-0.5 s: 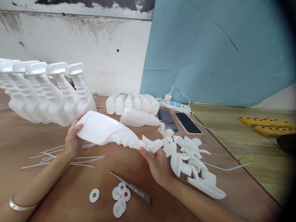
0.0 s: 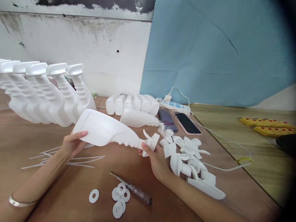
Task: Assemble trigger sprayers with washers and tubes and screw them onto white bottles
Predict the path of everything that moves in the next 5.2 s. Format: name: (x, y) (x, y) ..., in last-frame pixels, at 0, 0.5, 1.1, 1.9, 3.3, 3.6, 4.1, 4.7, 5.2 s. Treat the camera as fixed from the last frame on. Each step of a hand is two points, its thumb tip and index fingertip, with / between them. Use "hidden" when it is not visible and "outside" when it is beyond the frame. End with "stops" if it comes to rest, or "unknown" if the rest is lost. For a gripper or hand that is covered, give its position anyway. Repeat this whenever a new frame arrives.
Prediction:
white bottle with trigger sprayer: (110, 131) (109, 139) (95, 116) (92, 108) outside outside outside (17, 125) (17, 125)
left hand: (88, 131)/(90, 117) (117, 146)/(118, 118) (112, 119)/(119, 109) (94, 94)/(87, 90) (4, 120)/outside (12, 116)/outside (8, 117)/outside outside (98, 199)/(108, 185)
right hand: (143, 143)/(141, 148) (141, 145)/(139, 150) (150, 142)/(135, 157) (143, 144)/(134, 158) (137, 148)/(132, 159) (137, 148)/(132, 160) (137, 148)/(132, 160) (138, 147)/(133, 155) (142, 151)/(142, 139)

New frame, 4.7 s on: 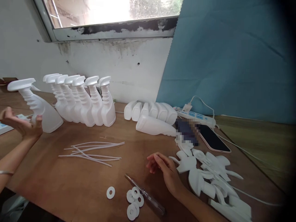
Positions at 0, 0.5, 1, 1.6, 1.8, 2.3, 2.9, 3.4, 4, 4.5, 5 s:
white ring washer: (111, 192) (111, 192) (115, 189) (136, 158) (137, 160) (139, 167) (140, 170) (140, 169) (141, 168) (139, 168) hidden
white trigger sprayer head: (186, 162) (186, 162) (186, 162) (172, 154) (151, 156) (145, 171) (143, 173) (143, 173) (143, 171) (142, 170) (140, 168)
left hand: (52, 117)/(12, 108) (116, 195)/(125, 184) (113, 186)/(116, 187) (137, 157)/(137, 158) (137, 159)/(138, 159) (139, 166)/(139, 163) (139, 174)/(139, 170) (138, 172)/(140, 170) (138, 172)/(138, 168) (138, 169)/(137, 168) (111, 163)/(117, 163)
right hand: (155, 154)/(149, 161) (158, 159)/(159, 147) (155, 157)/(159, 149) (156, 162)/(155, 150) (157, 165)/(148, 154) (144, 175)/(141, 159) (144, 176)/(140, 172) (143, 174)/(138, 170) stops

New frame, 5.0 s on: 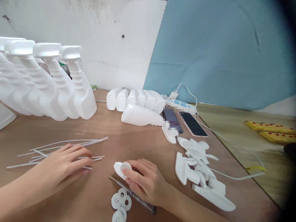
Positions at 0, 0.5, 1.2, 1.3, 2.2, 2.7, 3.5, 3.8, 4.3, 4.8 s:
white trigger sprayer head: (125, 171) (127, 175) (128, 174) (128, 173) (126, 174) (128, 175) (127, 176) (127, 176) (129, 175) (131, 180)
thin white dip tube: hidden (65, 164) (96, 159) (99, 160) (128, 102) (77, 134) (89, 127) (90, 125) (57, 154) (79, 132)
left hand: (87, 171)/(96, 167) (48, 176)/(57, 171) (88, 168)/(94, 168) (90, 167)/(99, 164) (119, 160)/(116, 158) (124, 168)/(120, 167) (120, 170)/(129, 164) (120, 171)/(130, 168) (124, 172)/(129, 172) (127, 170)/(125, 176)
right hand: (131, 177)/(123, 173) (129, 181)/(125, 169) (126, 180)/(127, 171) (126, 178)/(128, 170) (125, 181)/(125, 173) stops

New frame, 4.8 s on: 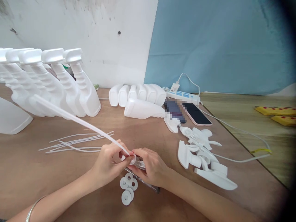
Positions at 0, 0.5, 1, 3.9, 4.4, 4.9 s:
white trigger sprayer head: (136, 162) (136, 162) (137, 158) (149, 136) (149, 143) (156, 138)
thin white dip tube: (88, 125) (119, 120) (136, 118) (119, 114) hidden hidden
white plastic bottle: (143, 109) (143, 109) (143, 109) (24, 99) (98, 119) (104, 120)
left hand: (132, 155)/(131, 160) (136, 155)/(132, 159) (134, 151)/(129, 154) outside (68, 114)/(67, 113) (76, 117)/(74, 113)
right hand: (131, 166)/(132, 154) (129, 169)/(132, 154) (133, 164)/(133, 151) (145, 138)/(148, 135) (143, 145)/(145, 137) (148, 140)/(155, 131)

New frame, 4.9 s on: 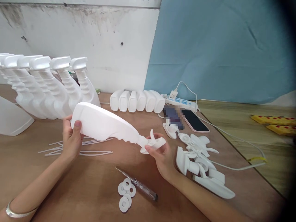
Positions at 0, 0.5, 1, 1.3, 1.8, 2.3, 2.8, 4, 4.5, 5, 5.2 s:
white plastic bottle: (105, 124) (107, 125) (108, 127) (108, 127) (108, 127) (108, 127) (108, 128) (109, 129) (106, 128) (109, 129) (102, 131)
left hand: (79, 121)/(76, 117) (82, 122)/(82, 119) (83, 122)/(84, 120) (82, 122)/(84, 120) (82, 122)/(84, 121) (83, 122)/(84, 121) (84, 122)/(85, 122) (85, 124)/(86, 122) (82, 125)/(80, 126) (87, 126)/(81, 117) (126, 155)/(138, 145)
right hand: (147, 145)/(153, 137) (148, 142)/(150, 137) (144, 144)/(147, 141) (141, 151)/(146, 141) (143, 148)/(146, 143) (142, 149)/(145, 142) (141, 150)/(144, 142) (139, 150)/(144, 146) (140, 150)/(144, 145) (141, 149)/(144, 144) (141, 151)/(145, 146)

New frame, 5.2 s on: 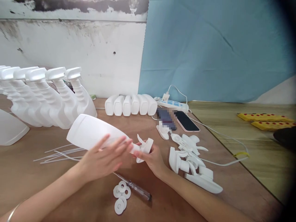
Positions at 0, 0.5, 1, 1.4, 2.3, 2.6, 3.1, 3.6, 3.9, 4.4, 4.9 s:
white trigger sprayer head: (145, 149) (143, 153) (115, 139) (130, 158) (127, 150) (118, 149) (131, 155) (131, 159) (128, 152) (124, 155) outside
white plastic bottle: (97, 135) (90, 135) (54, 144) (54, 160) (57, 152) (41, 155) (57, 159) (56, 168) (46, 167) (47, 171) outside
left hand: (120, 157)/(130, 147) (131, 145)/(135, 143) (100, 141)/(106, 132) (104, 152)/(120, 132) (103, 144)/(120, 131) (92, 144)/(109, 132) (106, 149)/(123, 131) (113, 156)/(121, 140) (112, 151)/(119, 136) (114, 157)/(115, 142) outside
right hand: (134, 153)/(138, 148) (133, 160)/(136, 153) (186, 121)/(187, 122) (124, 183)/(127, 151) (162, 124)/(149, 123) (188, 122)/(189, 121) (145, 166)/(140, 142) (112, 168)/(117, 166) (111, 163)/(115, 157) (108, 164)/(112, 161) (127, 160)/(125, 165)

